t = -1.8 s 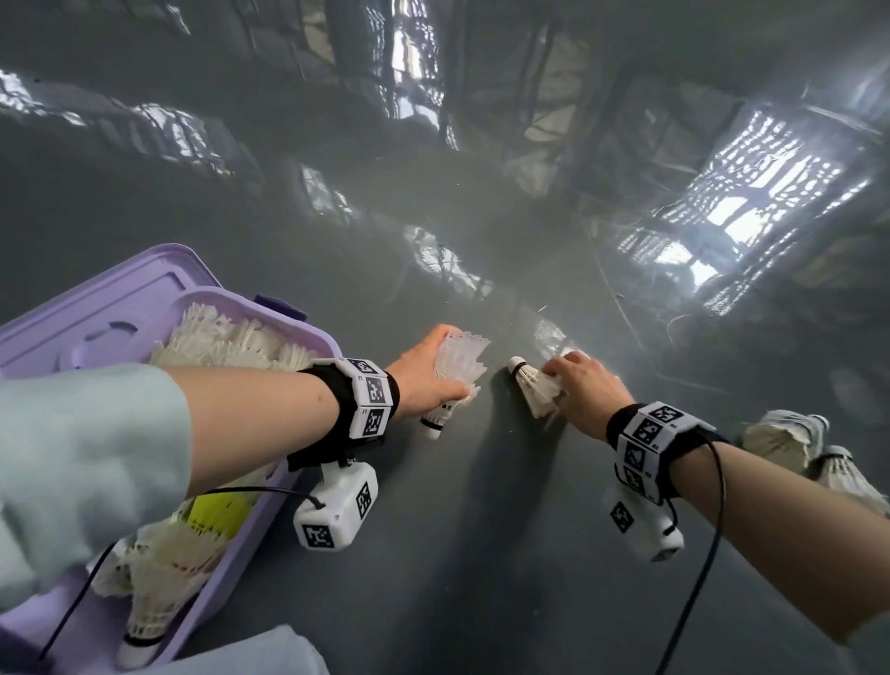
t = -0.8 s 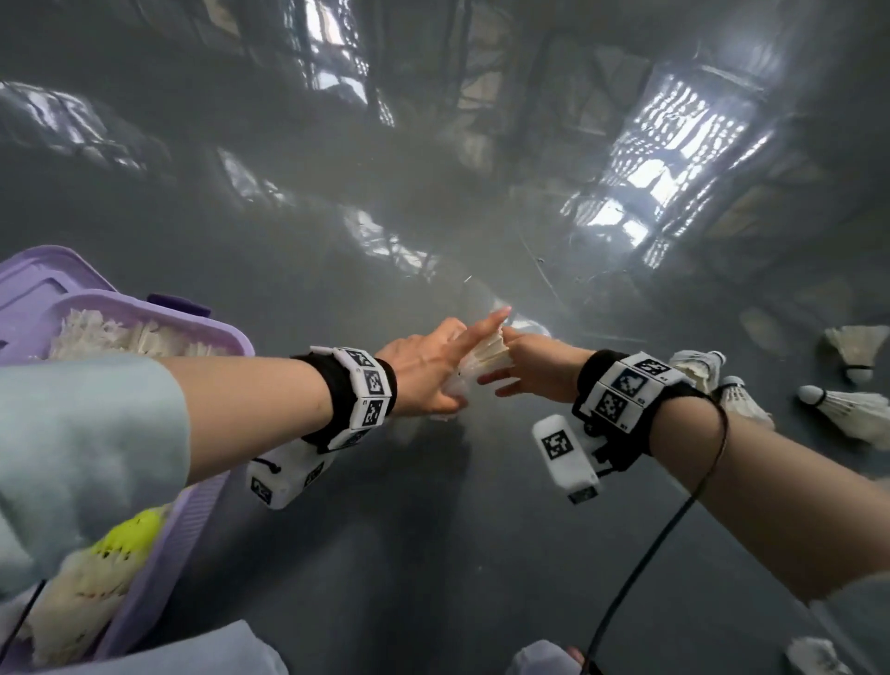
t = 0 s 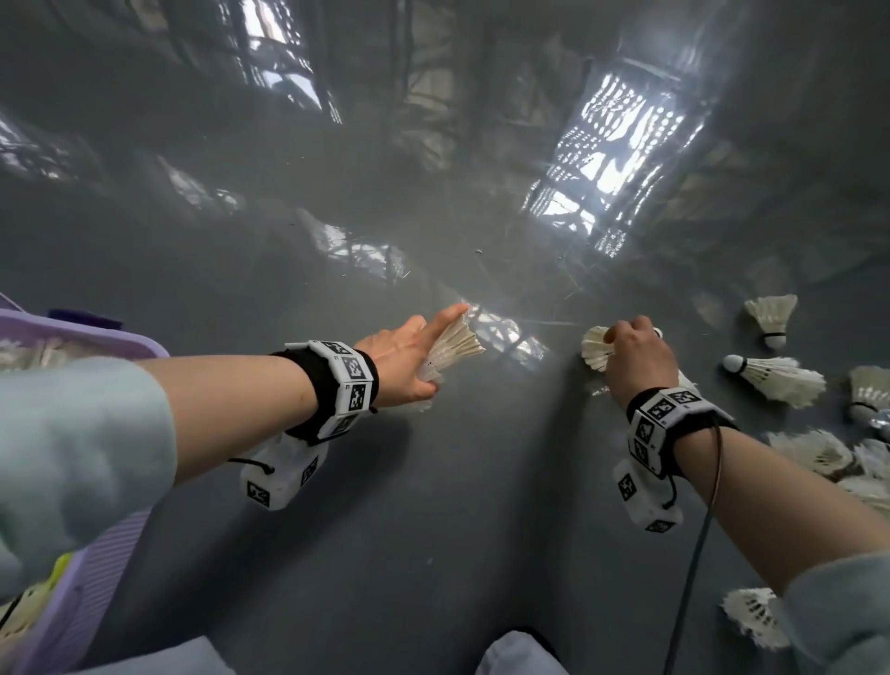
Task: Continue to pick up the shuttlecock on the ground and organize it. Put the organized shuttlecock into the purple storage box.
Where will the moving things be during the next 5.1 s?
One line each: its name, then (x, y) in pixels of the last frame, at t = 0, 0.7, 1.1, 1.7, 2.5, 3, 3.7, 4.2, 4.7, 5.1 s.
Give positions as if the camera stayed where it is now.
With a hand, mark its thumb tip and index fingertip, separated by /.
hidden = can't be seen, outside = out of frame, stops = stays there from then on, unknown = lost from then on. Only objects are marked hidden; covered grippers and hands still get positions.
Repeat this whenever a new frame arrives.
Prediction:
stack of white shuttlecocks: (445, 351) (426, 356) (418, 340) (139, 249) outside outside outside hidden hidden hidden
white feather shuttlecock: (606, 347) (567, 362) (467, 319) hidden hidden hidden hidden hidden hidden hidden
left hand: (440, 380)/(465, 303) (421, 382)/(448, 307) (397, 373)/(435, 294) (159, 284)/(174, 159) (80, 422)/(102, 342) (80, 393)/(103, 306) (39, 146)/(113, 200) (570, 260)/(577, 279) (748, 336)/(739, 330) (702, 406)/(699, 368)
right hand: (621, 358)/(613, 344) (565, 360)/(564, 341) (470, 330)/(456, 335) (249, 217)/(240, 239) (90, 403)/(142, 387) (79, 392)/(113, 366) (215, 277)/(232, 305) (672, 270)/(651, 291) (851, 392)/(834, 386) (812, 396)/(833, 379)

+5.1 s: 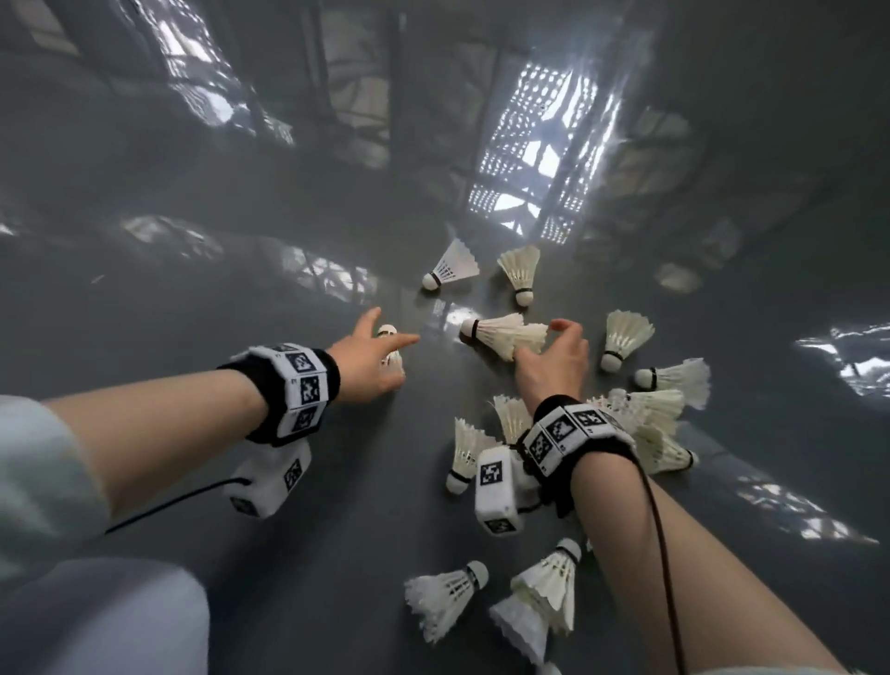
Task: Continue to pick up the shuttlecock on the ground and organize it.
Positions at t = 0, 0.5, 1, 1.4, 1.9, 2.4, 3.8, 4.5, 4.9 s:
white feather shuttlecock, base of a stack: (391, 349) (354, 373) (365, 370) (364, 372) (366, 382) (375, 404) (365, 388) (371, 395) (375, 409)
long white feather shuttlecock: (503, 334) (490, 338) (420, 336) (416, 348) (396, 360) hidden hidden hidden hidden
white feather shuttlecock: (512, 418) (512, 418) (512, 418) (512, 418) (512, 418) (512, 418) (386, 357) hidden hidden
white feather shuttlecock: (467, 454) (467, 454) (467, 454) (467, 454) (467, 454) (467, 454) (467, 454) (402, 350) (400, 357)
left hand: (401, 376)/(413, 336) (355, 394)/(357, 358) (373, 394)/(355, 371) (378, 395)/(361, 366) (384, 411)/(381, 344) (383, 427)/(392, 358) (388, 403)/(381, 333) (385, 427)/(388, 347) (402, 433)/(399, 319)
right hand: (520, 349)/(549, 328) (504, 335)/(519, 314) (437, 341)/(441, 303) (426, 360)/(418, 320) (398, 361)/(387, 334) (473, 377)/(477, 358) (457, 367)/(460, 352) (422, 352)/(421, 358) (412, 357)/(408, 366)

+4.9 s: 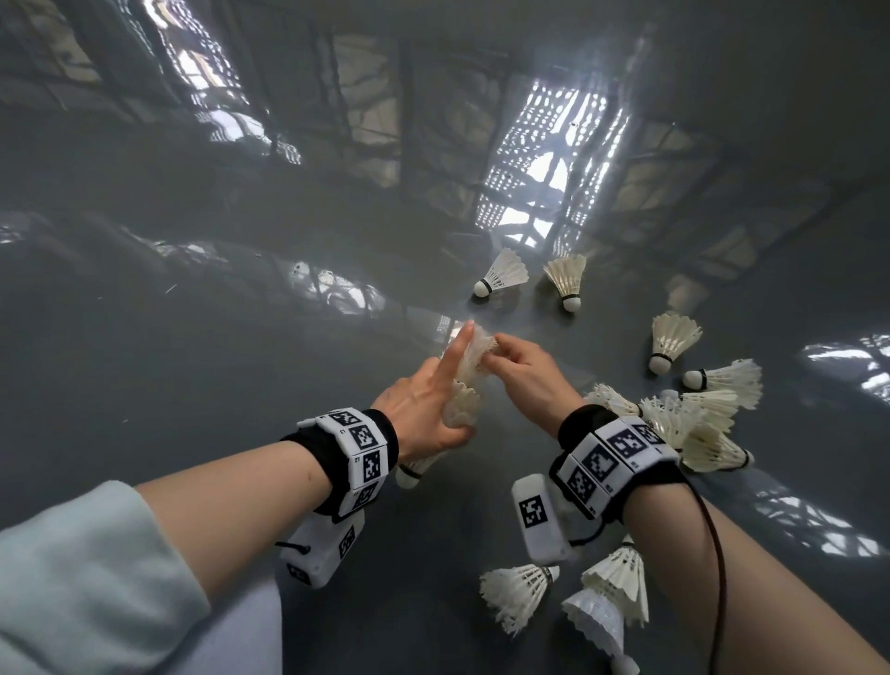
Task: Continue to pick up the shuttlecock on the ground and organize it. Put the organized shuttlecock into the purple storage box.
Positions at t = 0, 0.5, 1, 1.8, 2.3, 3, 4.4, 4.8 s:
white feather shuttlecock, base of a stack: (452, 404) (448, 416) (420, 399) outside outside outside hidden hidden
white feather shuttlecock: (477, 353) (480, 380) hidden hidden hidden hidden hidden hidden
white feather shuttlecock: (612, 404) (612, 404) (540, 347) hidden hidden hidden hidden hidden
left hand: (471, 428)/(470, 320) (462, 433)/(468, 352) (446, 417)/(436, 329) outside outside outside (227, 299)/(246, 284) (527, 514)/(523, 490)
right hand: (480, 356)/(474, 365) (501, 367)/(489, 365) (560, 339)/(550, 334) outside outside outside (513, 344)/(496, 347) (604, 505)/(608, 497)

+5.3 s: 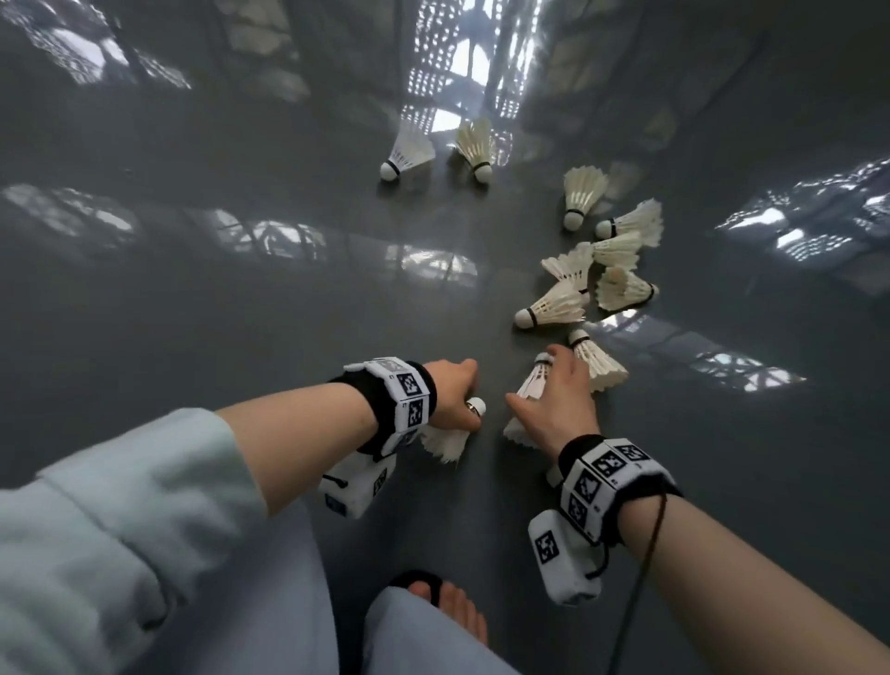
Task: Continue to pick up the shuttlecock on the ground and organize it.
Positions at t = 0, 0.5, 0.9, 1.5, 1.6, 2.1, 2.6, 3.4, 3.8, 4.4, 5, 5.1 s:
frayed white shuttlecock, base of a stack: (452, 434) (339, 294) (255, 293) (324, 326) (337, 334) (333, 340) (330, 355) (340, 360) (377, 340) (480, 388) (470, 385) (473, 383)
white feather shuttlecock: (533, 385) (445, 284) (280, 325) (322, 321) (324, 329) hidden hidden hidden hidden hidden hidden hidden
white plastic shuttlecock: (520, 429) (520, 429) (520, 429) (520, 429) (520, 429) (483, 387) (443, 341) (382, 326) (402, 329) hidden hidden hidden
slim white feather shuttlecock: (555, 476) (555, 476) hidden hidden hidden hidden hidden hidden hidden (556, 501) (489, 384) (487, 380)
left hand: (482, 416)/(466, 388) (331, 264)/(329, 269) (230, 272)/(227, 268) (341, 349)/(343, 285) (353, 362)/(358, 273) (344, 360)/(338, 309) (340, 377)/(328, 325) (353, 390)/(341, 332) (385, 365)/(417, 288) (471, 414)/(504, 354) (456, 401)/(501, 320) (458, 408)/(505, 312)
right hand: (510, 398)/(547, 353) (435, 297)/(484, 267) (318, 334)/(318, 296) (360, 320)/(359, 264) (354, 326)/(354, 271) (453, 385)/(457, 334) (439, 347)/(462, 323) (381, 332)/(394, 332) (416, 325)/(416, 324) (559, 467)/(604, 451) (516, 386)/(510, 309) (517, 369)/(508, 290)

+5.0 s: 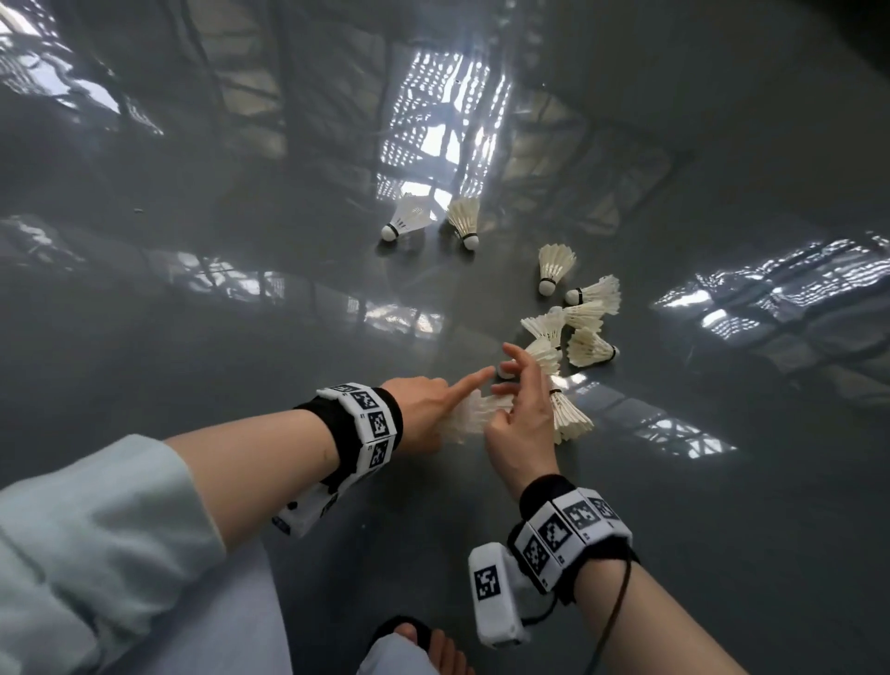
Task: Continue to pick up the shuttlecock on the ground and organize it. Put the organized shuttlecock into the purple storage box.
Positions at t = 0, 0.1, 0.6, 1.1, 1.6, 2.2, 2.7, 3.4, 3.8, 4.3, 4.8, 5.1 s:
frayed white shuttlecock, base of a stack: (463, 416) (467, 414) (467, 388) (457, 379) (451, 380) (386, 344) (288, 176) (449, 384) (446, 386) (446, 375) (216, 284) outside
slim white feather shuttlecock: (489, 409) (489, 404) (486, 376) hidden hidden hidden hidden hidden hidden hidden hidden hidden
cream feather shuttlecock: (569, 416) (569, 416) (569, 416) (567, 404) (562, 397) (429, 376) (490, 418) (544, 407) (526, 403) (495, 325) hidden hidden
cream feather shuttlecock: (542, 356) (542, 356) (542, 356) (542, 356) (542, 356) (410, 326) hidden hidden hidden hidden hidden hidden
left hand: (448, 432)/(491, 360) (451, 438)/(496, 353) (463, 413)/(470, 367) (457, 402)/(457, 355) (445, 406)/(450, 359) (385, 379)/(397, 305) (323, 240)/(289, 99) (455, 414)/(461, 303) (445, 419)/(464, 313) (422, 416)/(466, 319) (230, 357)/(241, 224) outside
right hand: (505, 417)/(502, 349) (507, 402)/(501, 333) (526, 360)/(541, 328) (533, 410)/(551, 388) (520, 418)/(545, 395) (440, 316)/(422, 308) (331, 115)/(304, 113) (554, 406)/(585, 402) (532, 399)/(539, 389) (489, 341)/(484, 311) (301, 245)/(277, 253) outside

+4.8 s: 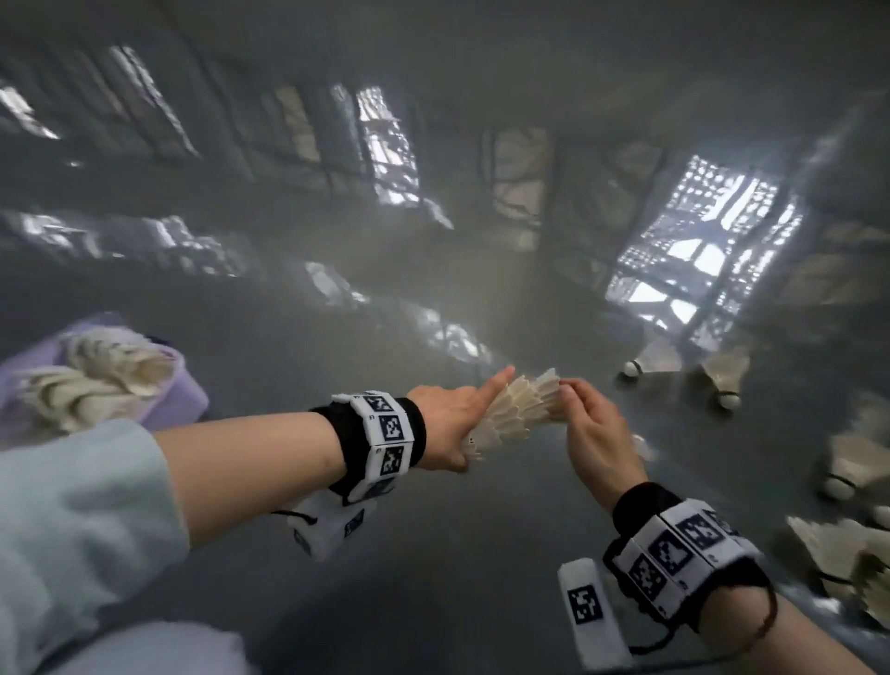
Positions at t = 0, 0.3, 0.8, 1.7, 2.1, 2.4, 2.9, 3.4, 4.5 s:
frayed white shuttlecock, base of a stack: (498, 418) (150, 350) outside outside (2, 418) outside outside hidden hidden
left hand: (477, 462)/(519, 363) (185, 398)/(204, 309) outside (5, 471)/(31, 425) (17, 451)/(60, 374) (12, 461)/(49, 375) outside/(46, 337) (576, 219)/(556, 247) (868, 577)/(819, 552)
right hand: (561, 391)/(541, 394) (249, 319)/(233, 330) (32, 450)/(31, 445) outside/(10, 504) (82, 427)/(99, 457) (51, 434)/(82, 473) (165, 321)/(171, 366) (685, 283)/(659, 305) outside

